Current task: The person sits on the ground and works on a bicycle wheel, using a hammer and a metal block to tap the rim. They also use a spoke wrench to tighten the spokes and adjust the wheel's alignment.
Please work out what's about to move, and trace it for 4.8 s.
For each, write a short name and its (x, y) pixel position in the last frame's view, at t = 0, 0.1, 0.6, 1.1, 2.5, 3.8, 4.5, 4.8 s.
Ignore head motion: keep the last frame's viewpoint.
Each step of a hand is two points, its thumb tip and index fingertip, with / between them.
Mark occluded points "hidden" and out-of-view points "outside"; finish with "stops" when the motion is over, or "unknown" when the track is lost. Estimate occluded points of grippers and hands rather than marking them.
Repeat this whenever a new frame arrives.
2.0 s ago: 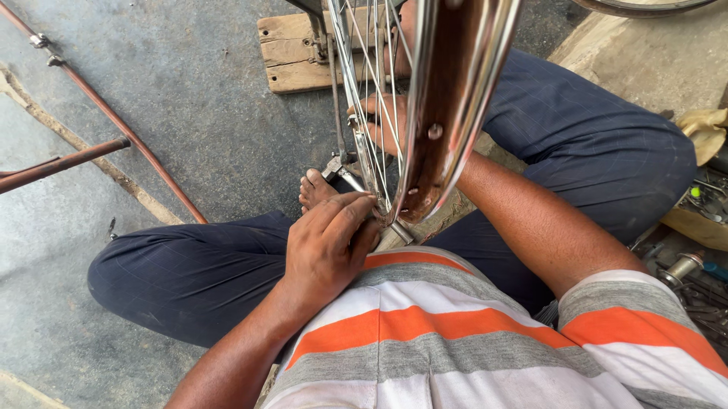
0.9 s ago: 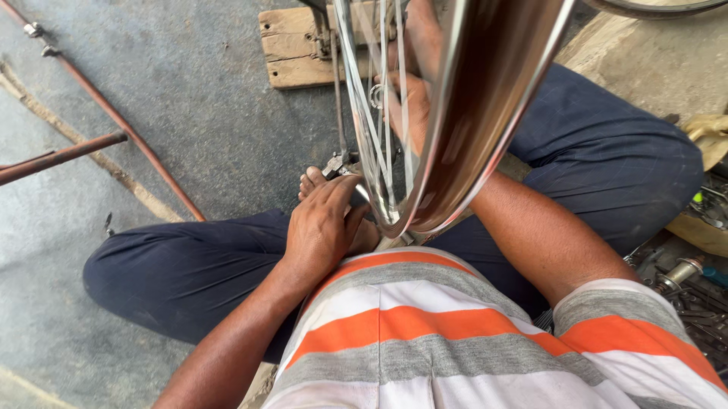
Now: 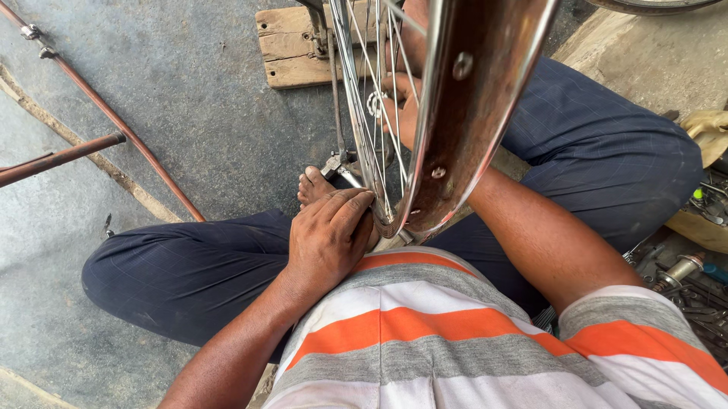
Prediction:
small round metal spoke wrench: (374, 103) (373, 113) (363, 122) (360, 126) (365, 124) (363, 137) (378, 111) (371, 120)
left hand: (372, 217)/(369, 196) (372, 217)/(370, 197) (379, 219)/(376, 200) (379, 219)/(376, 199) (381, 220)/(378, 200) (380, 222)/(378, 203) (383, 223)/(378, 203) (385, 225)/(381, 206)
right hand: (381, 97)/(380, 84) (380, 107)/(376, 97) (371, 127)/(363, 111) (369, 127)/(358, 111) (368, 124)/(359, 116) (364, 152)/(354, 133) (371, 134)/(376, 107) (369, 133)/(372, 110)

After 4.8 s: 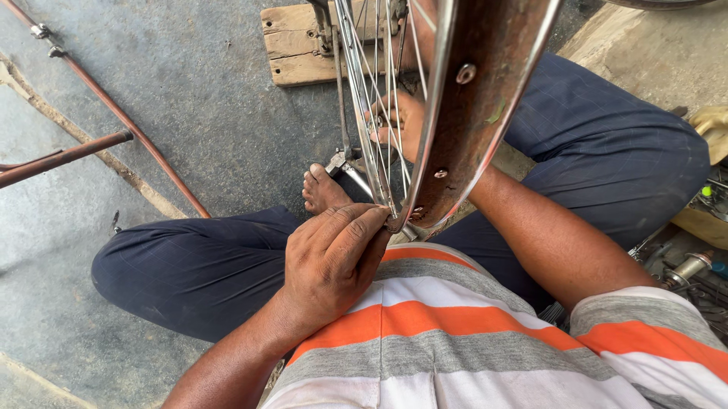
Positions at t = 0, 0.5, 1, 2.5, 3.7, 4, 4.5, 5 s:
left hand: (388, 231)/(384, 212) (390, 231)/(383, 212) (378, 218)/(377, 198) (388, 227)/(381, 210) (394, 229)/(386, 213) (394, 229)/(386, 213) (382, 218)/(380, 198) (384, 220)/(381, 200)
right hand: (371, 134)/(373, 111) (362, 142)/(378, 117) (368, 138)/(377, 124) (371, 134)/(354, 119) (371, 122)/(373, 105) (368, 126)/(369, 109) (371, 133)/(375, 118) (370, 120)/(359, 111)

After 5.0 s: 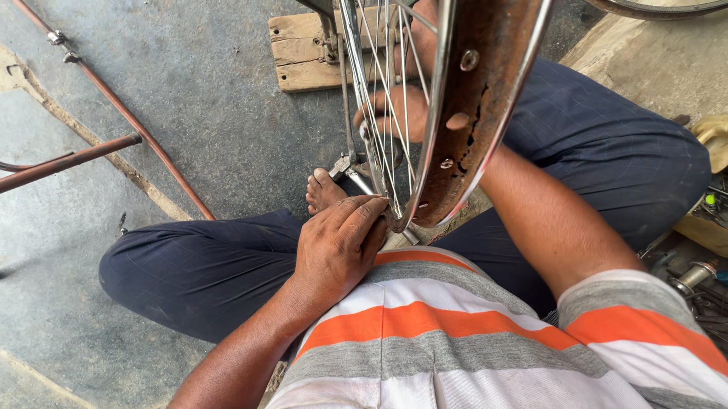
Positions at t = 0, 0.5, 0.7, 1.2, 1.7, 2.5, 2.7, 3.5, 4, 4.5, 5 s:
small round metal spoke wrench: (365, 131) (371, 131) (371, 131) (364, 130) (367, 120) (378, 105) (381, 102) (380, 101) (374, 122) (364, 120) (364, 134)
left hand: (387, 223)/(384, 204) (384, 222)/(382, 203) (385, 224)/(383, 204) (395, 234)/(386, 208) (402, 233)/(392, 216) (376, 214)/(371, 188) (378, 213)/(375, 191) (379, 215)/(377, 194) (380, 216)/(379, 197) (380, 216)/(378, 196) (384, 219)/(381, 201)
right hand: (374, 124)/(363, 115) (377, 136)/(378, 116) (377, 137)/(380, 121) (372, 130)/(364, 120) (373, 117)/(370, 108) (391, 96)/(389, 86) (386, 101)/(387, 89) (384, 97)/(389, 80) (378, 117)/(375, 106) (368, 140)/(372, 118) (371, 137)/(364, 129)

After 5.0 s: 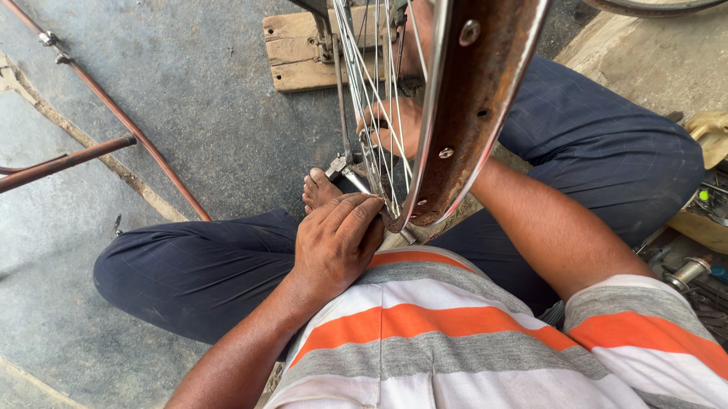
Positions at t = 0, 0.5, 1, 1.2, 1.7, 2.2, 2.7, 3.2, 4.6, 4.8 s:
small round metal spoke wrench: (364, 135) (365, 133) (367, 132) (365, 130) (358, 119) (373, 108) (369, 114) (363, 123) (381, 96) (382, 98)
left hand: (382, 220)/(380, 202) (386, 224)/(381, 206) (388, 226)/(384, 206) (389, 225)/(384, 206) (386, 226)/(382, 207) (390, 225)/(382, 209) (392, 226)/(386, 209) (394, 229)/(388, 211) (379, 214)/(375, 191) (377, 213)/(375, 190)
right hand: (371, 138)/(364, 130) (378, 107)/(373, 89) (374, 131)/(357, 127) (365, 140)/(358, 126) (352, 139)/(358, 120) (379, 112)/(378, 96) (366, 129)/(371, 108) (372, 126)/(361, 116) (386, 97)/(383, 83) (389, 97)/(386, 83)

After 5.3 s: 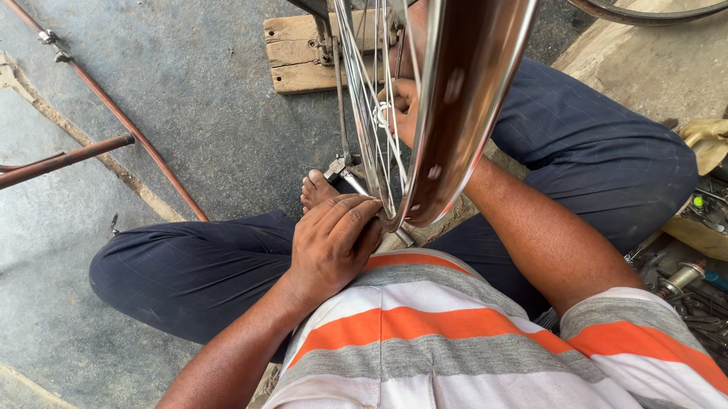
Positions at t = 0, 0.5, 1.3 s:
small round metal spoke wrench: (383, 114) (363, 133) (364, 127)
right hand: (384, 111)/(382, 99) (379, 134)/(371, 124) (350, 143)/(367, 126)

